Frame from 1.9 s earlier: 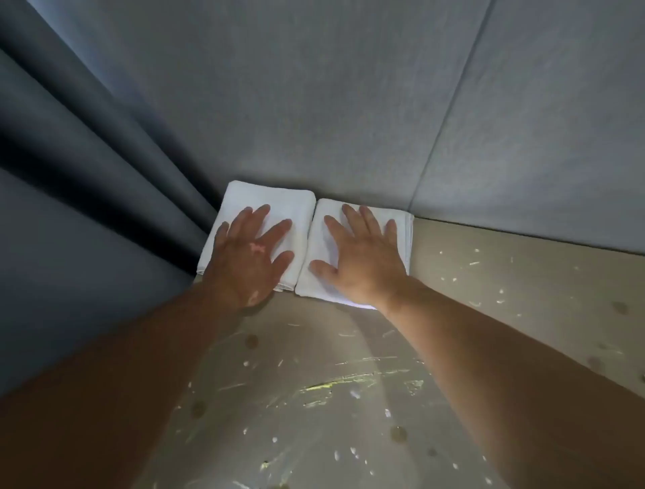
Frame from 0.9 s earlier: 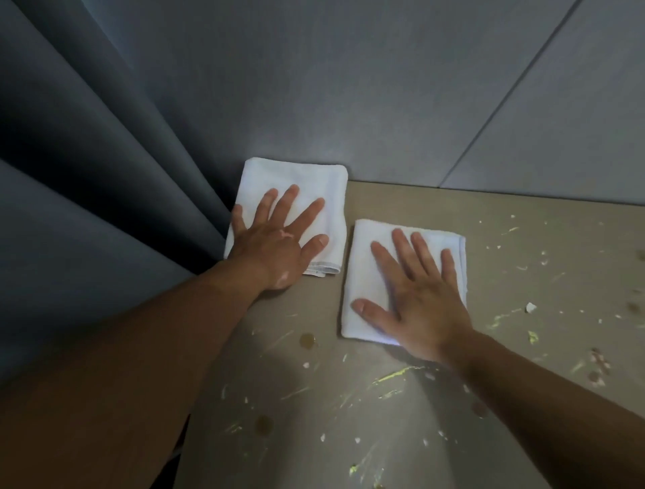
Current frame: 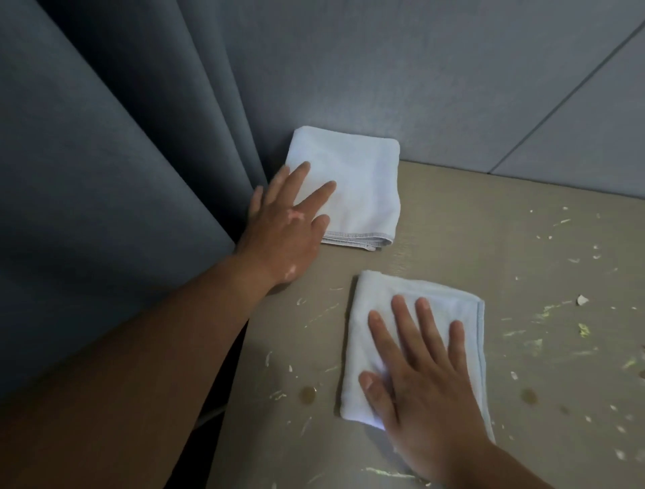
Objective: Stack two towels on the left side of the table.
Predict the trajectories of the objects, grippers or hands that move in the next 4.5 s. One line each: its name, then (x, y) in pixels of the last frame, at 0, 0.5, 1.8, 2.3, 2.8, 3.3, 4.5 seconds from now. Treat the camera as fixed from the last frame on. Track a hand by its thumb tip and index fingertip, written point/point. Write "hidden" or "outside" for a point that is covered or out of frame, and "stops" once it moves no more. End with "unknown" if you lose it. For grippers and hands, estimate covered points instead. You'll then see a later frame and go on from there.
white folded towel: (417, 355) (392, 280) (350, 408) (335, 329) (330, 435) (326, 366) outside
left hand: (322, 209)/(330, 176) (270, 268)/(264, 240) (257, 297)/(258, 265) (249, 310)/(258, 278) (235, 342)/(248, 308) (227, 369)/(244, 343) (393, 449)/(377, 400)
right hand: (367, 367)/(375, 317) (334, 284)/(348, 233) (290, 449)/(285, 381) (275, 339)/(281, 277) (278, 483)/(256, 416) (274, 386)/(261, 323) (443, 439)/(422, 376)

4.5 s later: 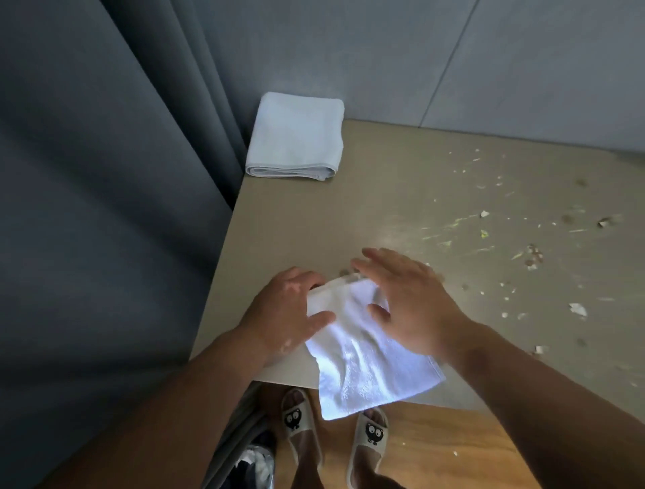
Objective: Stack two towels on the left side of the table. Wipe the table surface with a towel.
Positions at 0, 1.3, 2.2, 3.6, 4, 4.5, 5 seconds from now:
white folded towel: (369, 345) (349, 296) (388, 272) (419, 290) (413, 203) (425, 173) (516, 182)
left hand: (332, 311)/(323, 284) (301, 275)/(300, 258) (292, 254)/(287, 228) (345, 215)/(346, 200) (350, 200)/(352, 187) (373, 194)/(371, 171) (383, 193)/(373, 170)
right hand: (367, 300)/(353, 261) (340, 299)/(347, 262) (336, 255)/(370, 215) (374, 272)/(387, 242) (378, 180)/(393, 154) (392, 148)/(408, 126) (491, 150)/(518, 137)

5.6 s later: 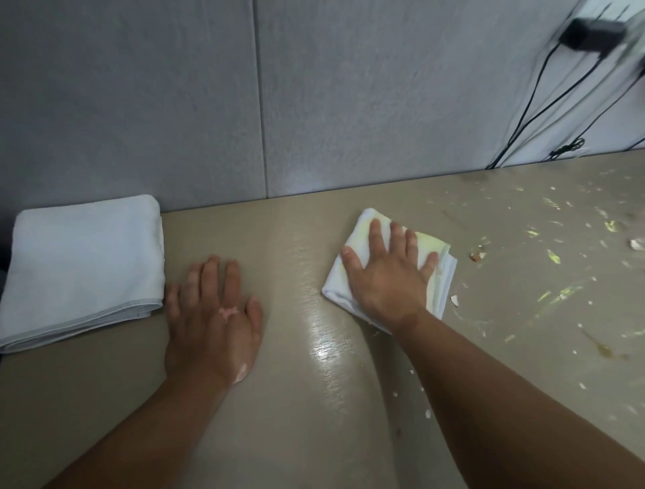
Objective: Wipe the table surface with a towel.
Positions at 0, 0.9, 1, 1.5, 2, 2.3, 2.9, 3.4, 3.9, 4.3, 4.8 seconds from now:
white folded towel: (389, 272) (369, 261) (368, 256) (407, 428) (416, 286) (404, 401) (527, 437) (515, 470) outside (588, 441) (567, 433)
left hand: (248, 299)/(225, 269) (248, 299)/(226, 269) (248, 299)/(225, 269) (282, 331)/(262, 298) (293, 334)/(266, 297) (294, 334)/(267, 296) (364, 332)/(342, 294) (367, 327)/(347, 292) (370, 328)/(349, 290) (417, 361)/(386, 331) (533, 362)/(531, 334)
right hand: (349, 245)/(378, 219) (323, 248)/(338, 213) (321, 243)/(338, 209) (342, 450)/(350, 371) (369, 272)/(389, 235) (334, 408)/(357, 338) (467, 444)/(475, 370) (444, 470)/(472, 398) outside/(451, 423) (564, 423)/(543, 361) (596, 388)/(587, 373)

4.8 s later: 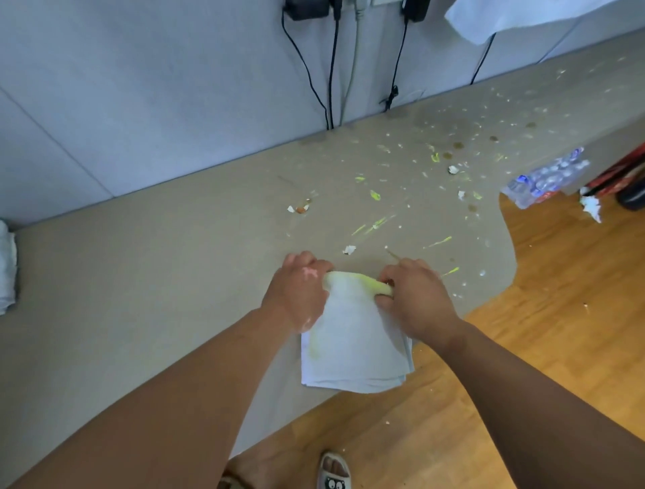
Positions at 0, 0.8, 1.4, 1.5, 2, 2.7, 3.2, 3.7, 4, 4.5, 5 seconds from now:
white folded towel: (357, 331) (319, 349) (251, 277) (253, 280) (261, 309) (282, 210) (239, 260) (243, 195) (301, 179) (315, 198) (328, 166)
left hand: (326, 282)/(332, 262) (282, 333)/(288, 318) (217, 229)/(217, 233) (217, 239)/(217, 243) (203, 293)/(217, 276) (189, 234)/(181, 213) (153, 213)/(160, 204) (181, 208)/(171, 196) (225, 197)/(219, 184) (244, 186)/(239, 173) (243, 186)/(240, 173)
right hand: (379, 292)/(377, 283) (272, 279)/(260, 267) (258, 192)/(252, 193) (259, 198)/(253, 205) (256, 314)/(255, 287) (248, 201)/(261, 178) (197, 255)/(215, 233) (208, 183)/(222, 160) (271, 161)/(288, 142) (282, 187)/(296, 170) (302, 143)/(320, 130)

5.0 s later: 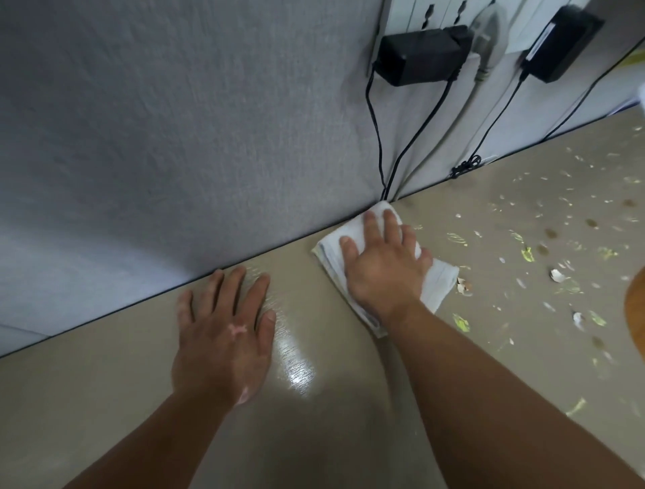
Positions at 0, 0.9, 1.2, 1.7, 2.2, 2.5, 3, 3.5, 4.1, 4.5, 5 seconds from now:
white folded towel: (385, 268) (401, 328) (401, 329) (418, 432) (410, 459) outside (441, 468) outside outside outside outside
left hand: (264, 311)/(256, 280) (266, 310)/(258, 277) (266, 310)/(260, 277) (266, 311)/(259, 277) (268, 309)/(260, 281) (336, 352)/(332, 310) (340, 348)/(333, 307) (338, 348)/(330, 308) (354, 357)/(343, 319) (409, 342)/(390, 304) (414, 339)/(391, 302)
right hand: (350, 237)/(371, 212) (358, 301)/(377, 266) (358, 301)/(380, 267) (365, 399)/(389, 353) (339, 449)/(379, 383) (365, 482)/(396, 417) (389, 431)/(425, 383) (492, 449)/(518, 403) outside (577, 448)/(593, 403) outside/(521, 452)

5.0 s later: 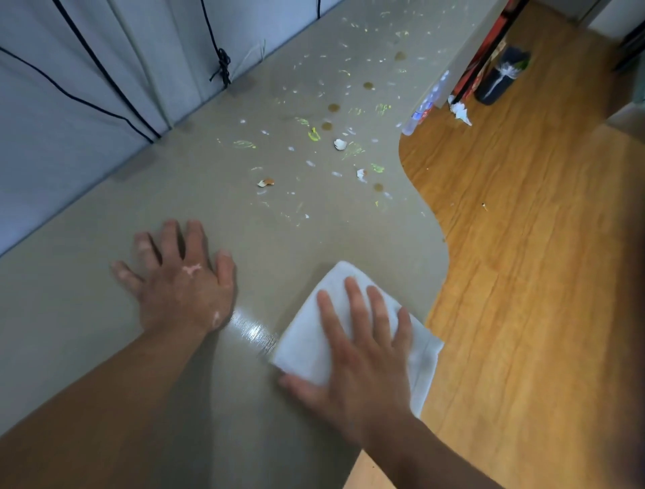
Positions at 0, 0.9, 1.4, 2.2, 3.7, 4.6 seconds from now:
white folded towel: (358, 347) (375, 292) (397, 202) (342, 264) (364, 220) (302, 152)
left hand: (218, 253)/(193, 230) (202, 230)/(179, 208) (207, 221)/(184, 216) (207, 222)/(185, 215) (206, 214)/(183, 188) (186, 200)/(158, 174)
right hand: (287, 368)/(327, 298) (322, 297)/(341, 255) (358, 178)/(375, 160) (297, 254)/(308, 227) (321, 202)/(343, 187) (258, 133)/(277, 120)

